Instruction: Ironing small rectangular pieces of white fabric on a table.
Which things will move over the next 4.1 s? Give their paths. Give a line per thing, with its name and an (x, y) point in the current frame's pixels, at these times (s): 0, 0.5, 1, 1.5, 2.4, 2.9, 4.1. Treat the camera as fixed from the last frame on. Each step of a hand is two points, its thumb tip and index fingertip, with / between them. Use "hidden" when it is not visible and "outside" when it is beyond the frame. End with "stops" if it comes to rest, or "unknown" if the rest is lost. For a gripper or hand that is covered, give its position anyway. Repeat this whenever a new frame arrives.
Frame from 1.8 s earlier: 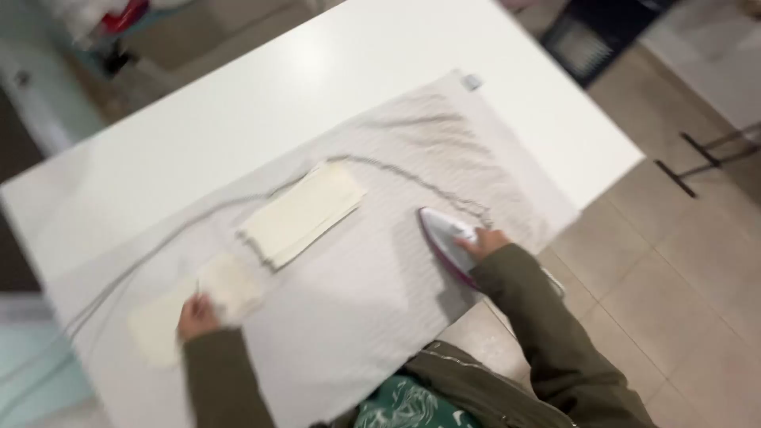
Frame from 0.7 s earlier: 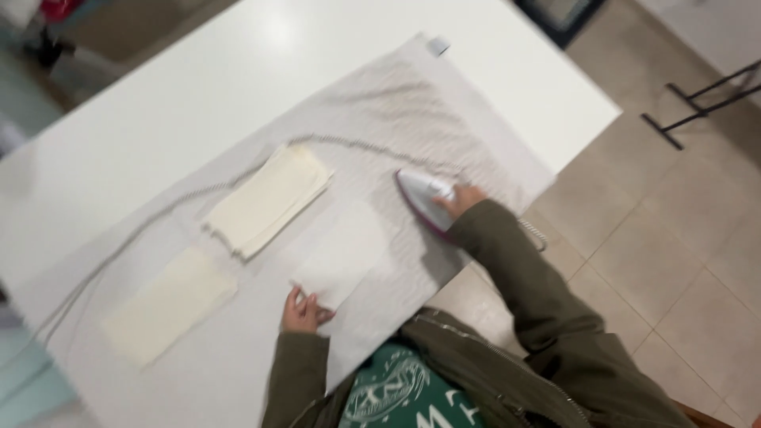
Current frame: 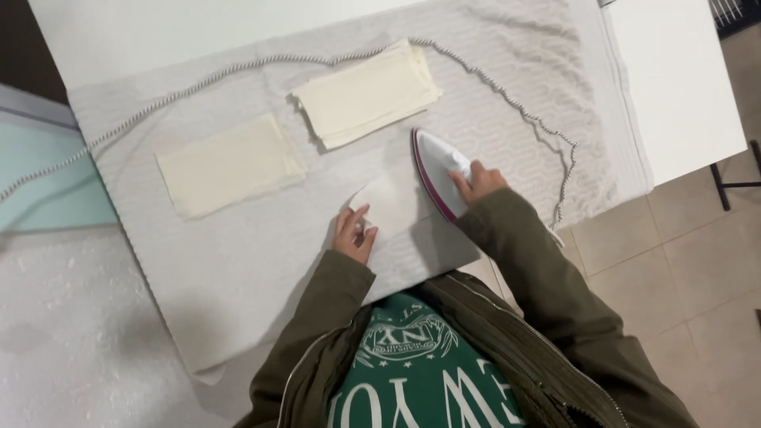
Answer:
white and magenta corded iron: (447, 176) (441, 198) (392, 203) (382, 203) (424, 188) (521, 143) (532, 144)
small white rectangular fabric piece: (404, 194) (386, 206) (383, 197) (383, 197) (383, 197) (383, 197) (397, 222)
left hand: (373, 228)/(365, 206) (371, 231)/(344, 208) (319, 244)/(304, 222) (318, 239)/(308, 219) (391, 223)/(380, 191) (362, 220)/(341, 193) (368, 247)/(350, 244)
right hand: (452, 174)/(471, 180) (446, 197)/(464, 196) (398, 211)/(419, 208) (384, 208)/(407, 204) (425, 188)/(449, 193) (523, 138)/(549, 122) (459, 219)/(475, 205)

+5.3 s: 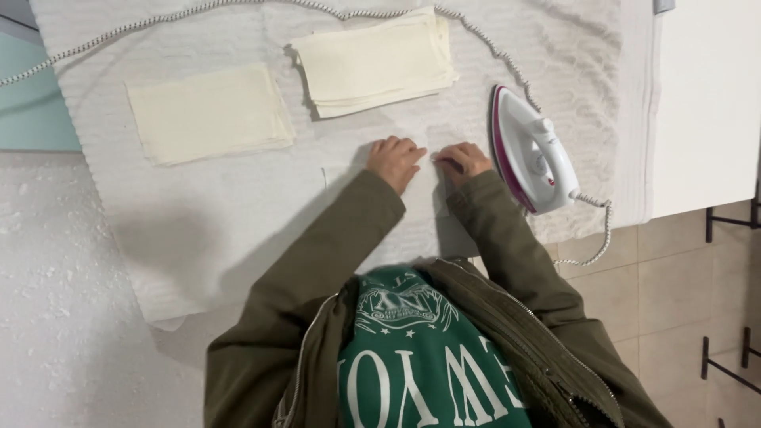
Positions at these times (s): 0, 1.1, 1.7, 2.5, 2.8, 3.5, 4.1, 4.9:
white and magenta corded iron: (533, 150) (533, 150) (516, 158) (494, 161) (485, 159) (467, 159) (458, 158) (440, 156)
left hand: (416, 167)/(424, 153) (413, 169)/(432, 163) (415, 172)/(433, 165) (386, 175)/(403, 160) (381, 180)/(396, 164) (369, 189)/(387, 168) (344, 182)/(353, 171) (329, 181)/(335, 170)
right hand: (439, 164)/(439, 156) (447, 166)/(446, 159) (510, 150)/(532, 142) (485, 177)/(507, 156) (474, 179)/(490, 153) (457, 180)/(477, 156) (448, 180)/(466, 155) (430, 177)/(450, 152)

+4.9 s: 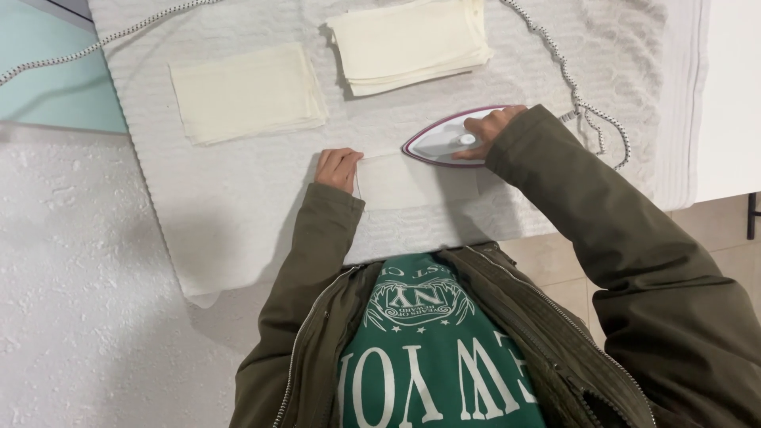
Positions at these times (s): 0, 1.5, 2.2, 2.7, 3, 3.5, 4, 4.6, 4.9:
white and magenta corded iron: (465, 138) (388, 137) (385, 132) (385, 129) (385, 129) (402, 135) (457, 146) (494, 149) (524, 139)
small white rectangular fabric piece: (416, 178) (437, 172) stops
left hand: (353, 165)/(359, 154) (283, 167)/(288, 156) (286, 166)/(293, 156) (286, 166)/(293, 156) (289, 168)/(295, 156) (305, 157)/(298, 140) (374, 183)/(363, 148) stops
right hand: (455, 160)/(476, 133) (377, 154)/(400, 131) (377, 152)/(394, 125) (373, 146)/(394, 122) (371, 138)/(394, 118) (389, 146)/(415, 129) (447, 156)/(472, 140) (481, 154)/(509, 136) (514, 139)/(543, 138)

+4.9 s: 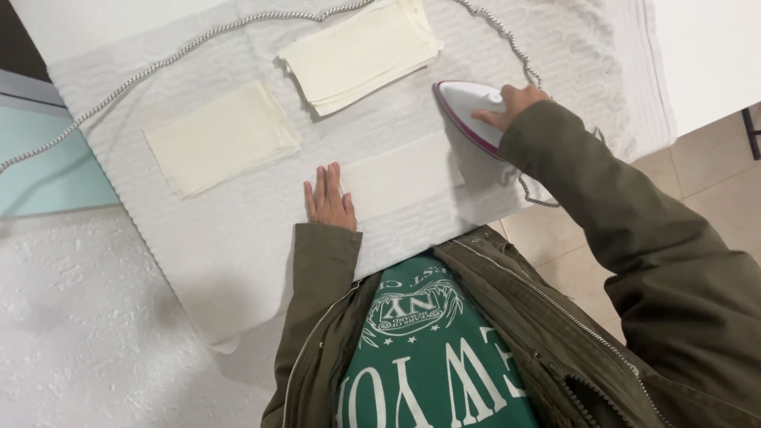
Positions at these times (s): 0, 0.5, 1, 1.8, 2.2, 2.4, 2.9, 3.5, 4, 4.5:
white and magenta corded iron: (487, 118) (458, 145) (461, 142) (424, 156) (365, 170) (361, 168) (365, 169) (430, 151) (493, 129) (540, 99)
left hand: (347, 195)/(331, 166) (348, 193)/(334, 165) (345, 192)/(332, 165) (334, 199)/(318, 169) (304, 210)/(290, 183) (302, 211)/(288, 184) (304, 210)/(291, 184) (310, 204)/(297, 182) (421, 133)/(421, 120) (442, 121)/(442, 117)
right hand: (475, 120)/(508, 111) (463, 142)/(476, 144) (465, 136)/(480, 137) (428, 151)/(446, 152) (366, 170)/(384, 163) (362, 168)/(380, 164) (365, 168)/(384, 164) (431, 150)/(449, 151) (494, 128)/(513, 129) (485, 132)/(497, 101)

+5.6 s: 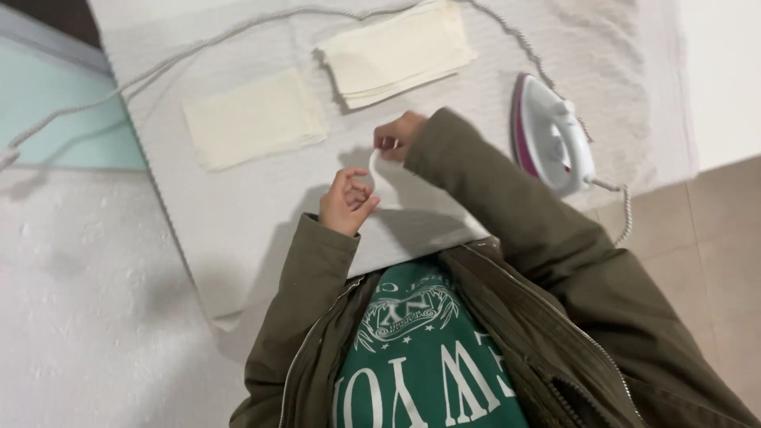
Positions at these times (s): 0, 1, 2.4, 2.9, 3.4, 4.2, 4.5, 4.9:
white and magenta corded iron: (552, 136) (552, 136) (552, 136) (552, 136) (552, 136) (518, 160) (494, 194) (485, 188)
small white rectangular fabric piece: (414, 190) (397, 205) (400, 204) (393, 204) (393, 205) (385, 206) stops
left hand: (376, 199)/(366, 175) (348, 185)/(348, 176) (325, 194)/(344, 180) (434, 221)/(430, 180) (430, 220)/(427, 182) (431, 218)/(429, 182) (432, 217)/(430, 182) (422, 216)/(415, 178)
right hand: (383, 155)/(382, 148) (450, 179)/(452, 173) (462, 194)/(449, 181) (457, 200)/(442, 181) (459, 204)/(441, 182) (514, 165)/(539, 154) (491, 207)/(520, 194) (483, 202)/(511, 191)

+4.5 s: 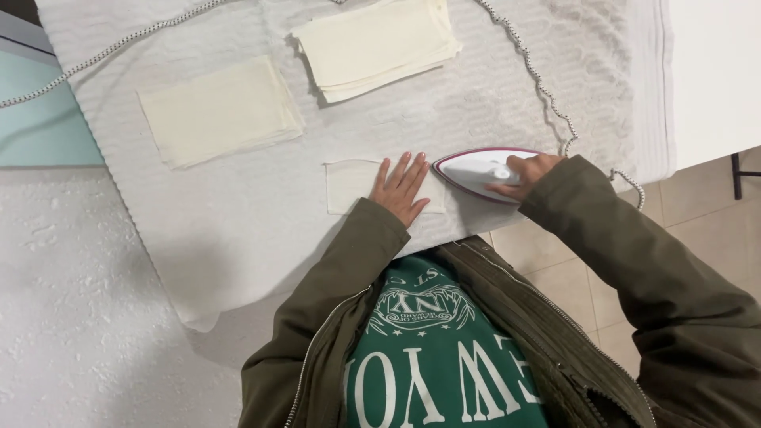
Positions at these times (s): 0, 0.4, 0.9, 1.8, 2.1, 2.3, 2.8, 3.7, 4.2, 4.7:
white and magenta corded iron: (493, 175) (484, 169) (464, 162) (440, 155) (438, 154) (433, 154) (424, 154) (373, 152) (366, 136) (364, 132)
left hand: (428, 200)/(426, 163) (418, 198)/(410, 159) (362, 160)/(371, 153) (343, 165)/(354, 155) (329, 165)/(338, 156) (325, 167)/(335, 158) (325, 171)/(335, 158) (262, 205)/(263, 184) (223, 221)/(223, 206) (223, 222)/(222, 206)
right hand: (490, 188)/(518, 175) (481, 183)/(508, 172) (460, 178)/(481, 161) (435, 171)/(457, 151) (432, 171)/(453, 150) (427, 170)/(449, 152) (415, 173)/(434, 150) (366, 164)/(390, 144) (362, 145)/(380, 120) (361, 143)/(377, 115)

